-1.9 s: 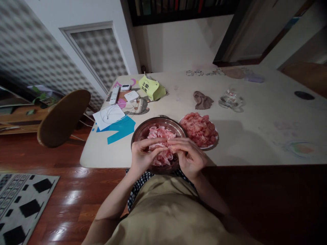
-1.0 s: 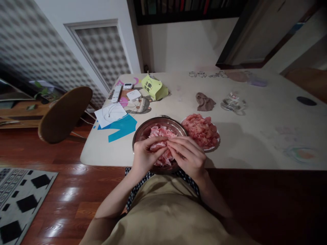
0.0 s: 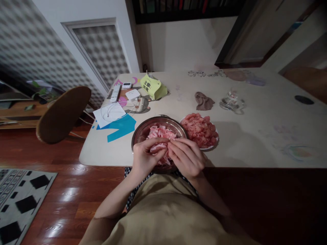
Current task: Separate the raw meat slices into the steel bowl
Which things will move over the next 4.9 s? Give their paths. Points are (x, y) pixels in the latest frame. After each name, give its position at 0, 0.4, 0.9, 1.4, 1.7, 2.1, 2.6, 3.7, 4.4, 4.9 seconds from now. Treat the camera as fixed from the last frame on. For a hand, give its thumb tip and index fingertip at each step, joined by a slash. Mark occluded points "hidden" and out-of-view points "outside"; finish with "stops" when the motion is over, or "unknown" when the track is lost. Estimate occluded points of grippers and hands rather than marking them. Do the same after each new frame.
fatty raw meat slice: (159, 146) (159, 149) (159, 153) (158, 152) (153, 145) (150, 140) (155, 141) (149, 142) (145, 139) (145, 140)
left hand: (165, 147)/(168, 141) (166, 149)/(169, 143) (165, 153)/(169, 148) (165, 151)/(168, 147) (163, 145)/(163, 141) (158, 140)/(158, 135) (167, 143)/(161, 138) (159, 140)/(153, 140) (157, 138)/(149, 137) (160, 139)/(151, 138)
right hand: (169, 149)/(166, 144) (170, 147)/(168, 146) (175, 151)/(175, 149) (178, 146)/(177, 148) (182, 141)/(182, 139) (174, 134)/(174, 134) (168, 139)/(167, 138) (176, 136)/(167, 134) (175, 181)/(174, 184) (167, 186)/(166, 187)

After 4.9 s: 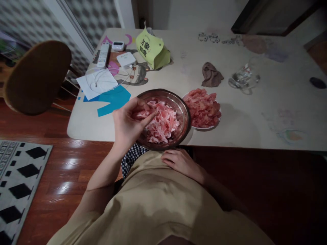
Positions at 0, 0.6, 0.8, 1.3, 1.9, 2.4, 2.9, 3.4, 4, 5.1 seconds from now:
fatty raw meat slice: (142, 114) (155, 120) (158, 122) (156, 117) (158, 115) (165, 105) (199, 85) (211, 87) (206, 86) (209, 89)
left hand: (159, 114)/(148, 112) (165, 120)/(162, 117) (168, 123)/(167, 119) (167, 119)/(162, 114) (166, 118)/(164, 106) (173, 108)/(174, 101) (207, 90)/(209, 86) (219, 94)/(215, 86) (213, 92)/(209, 88) (214, 94)/(212, 88)
right hand: (162, 161)/(162, 161) (205, 114)/(201, 114) (205, 105)/(202, 104) (170, 123)/(164, 115) (181, 115)/(176, 113) (213, 105)/(210, 104) (218, 100)/(218, 92) (220, 94)/(221, 87) (237, 96)/(236, 90) (224, 97)/(220, 91)

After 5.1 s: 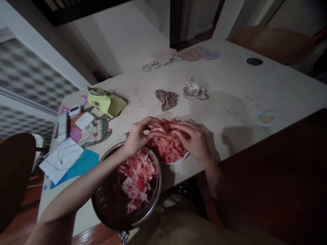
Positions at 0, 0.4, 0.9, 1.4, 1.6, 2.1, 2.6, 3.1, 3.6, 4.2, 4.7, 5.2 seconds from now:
fatty raw meat slice: (158, 129) (159, 130) (159, 130) (161, 132) (161, 134) (159, 138) (159, 139) (158, 138) (156, 141) (151, 137) (148, 137) (155, 142)
left hand: (164, 134)/(161, 125) (165, 136)/(160, 123) (164, 136)/(163, 129) (166, 138)/(166, 130) (165, 139)/(167, 129) (161, 142)/(164, 131) (164, 141)/(164, 133) (164, 139)/(166, 129) (162, 146)/(160, 130) (156, 142)/(154, 133) (155, 141)/(151, 134) (159, 149)/(155, 141)
right hand: (175, 130)/(169, 127) (169, 133)/(164, 126) (171, 135)/(166, 132) (171, 134)/(169, 135) (172, 134)/(169, 134) (169, 138)/(165, 139) (167, 136)/(167, 139) (167, 141)/(166, 140) (167, 142)/(163, 141) (147, 173)/(142, 174) (150, 164)/(144, 168) (164, 148)/(161, 140)

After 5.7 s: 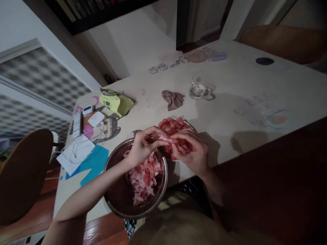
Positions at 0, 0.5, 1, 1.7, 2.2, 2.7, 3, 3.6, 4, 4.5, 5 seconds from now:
fatty raw meat slice: (166, 138) (168, 137) (166, 137) (167, 140) (167, 139) (165, 137) (162, 130) (176, 130) stops
left hand: (169, 144)/(166, 138) (173, 142)/(167, 136) (170, 143)/(167, 137) (171, 146)/(168, 140) (172, 146)/(169, 139) (172, 141)/(166, 136) (170, 134)/(164, 129) (172, 135)/(180, 129) (170, 138)/(179, 131) (174, 137)/(179, 131) (175, 137)/(177, 129)
right hand: (173, 143)/(171, 139) (172, 142)/(174, 134) (178, 139)/(173, 134) (177, 141)/(174, 133) (177, 140)/(175, 134) (178, 139)/(173, 134) (186, 130)/(181, 128) (178, 133)/(181, 126) (177, 135)/(179, 128) (181, 133)/(181, 131) (183, 135)/(179, 130)

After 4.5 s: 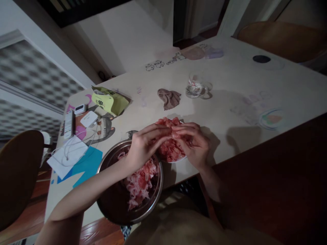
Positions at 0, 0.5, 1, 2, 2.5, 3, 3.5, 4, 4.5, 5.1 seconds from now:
left hand: (169, 139)/(174, 133) (170, 139)/(172, 131) (165, 138)/(172, 133) (161, 142)/(175, 132) (160, 143)/(172, 136) (162, 140)/(171, 132) (165, 138)/(169, 133) (165, 137)/(170, 133) (166, 135)/(169, 132) (166, 141)/(174, 133)

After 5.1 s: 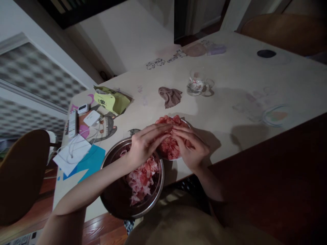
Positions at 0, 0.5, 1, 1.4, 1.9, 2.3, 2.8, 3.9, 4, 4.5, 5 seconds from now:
fatty raw meat slice: (171, 132) (170, 133) (169, 135) (160, 134) hidden hidden hidden hidden hidden hidden hidden
left hand: (167, 138)/(174, 130) (164, 142)/(173, 134) (167, 139)/(172, 138) (159, 136)/(164, 133) (135, 160)/(139, 157) (132, 165)/(138, 158) (130, 167)/(134, 164) (125, 172)/(106, 155) (127, 172)/(107, 155) (123, 174)/(123, 171) (122, 177)/(116, 178)
right hand: (175, 135)/(172, 131) (175, 137)/(172, 133) (175, 140)/(172, 138) (176, 138)/(177, 135) (182, 127)/(177, 127) (182, 130)/(178, 129) (155, 157)/(147, 158) (127, 174)/(119, 173) (127, 173)/(121, 174) (137, 167)/(128, 171) (139, 166)/(129, 172)

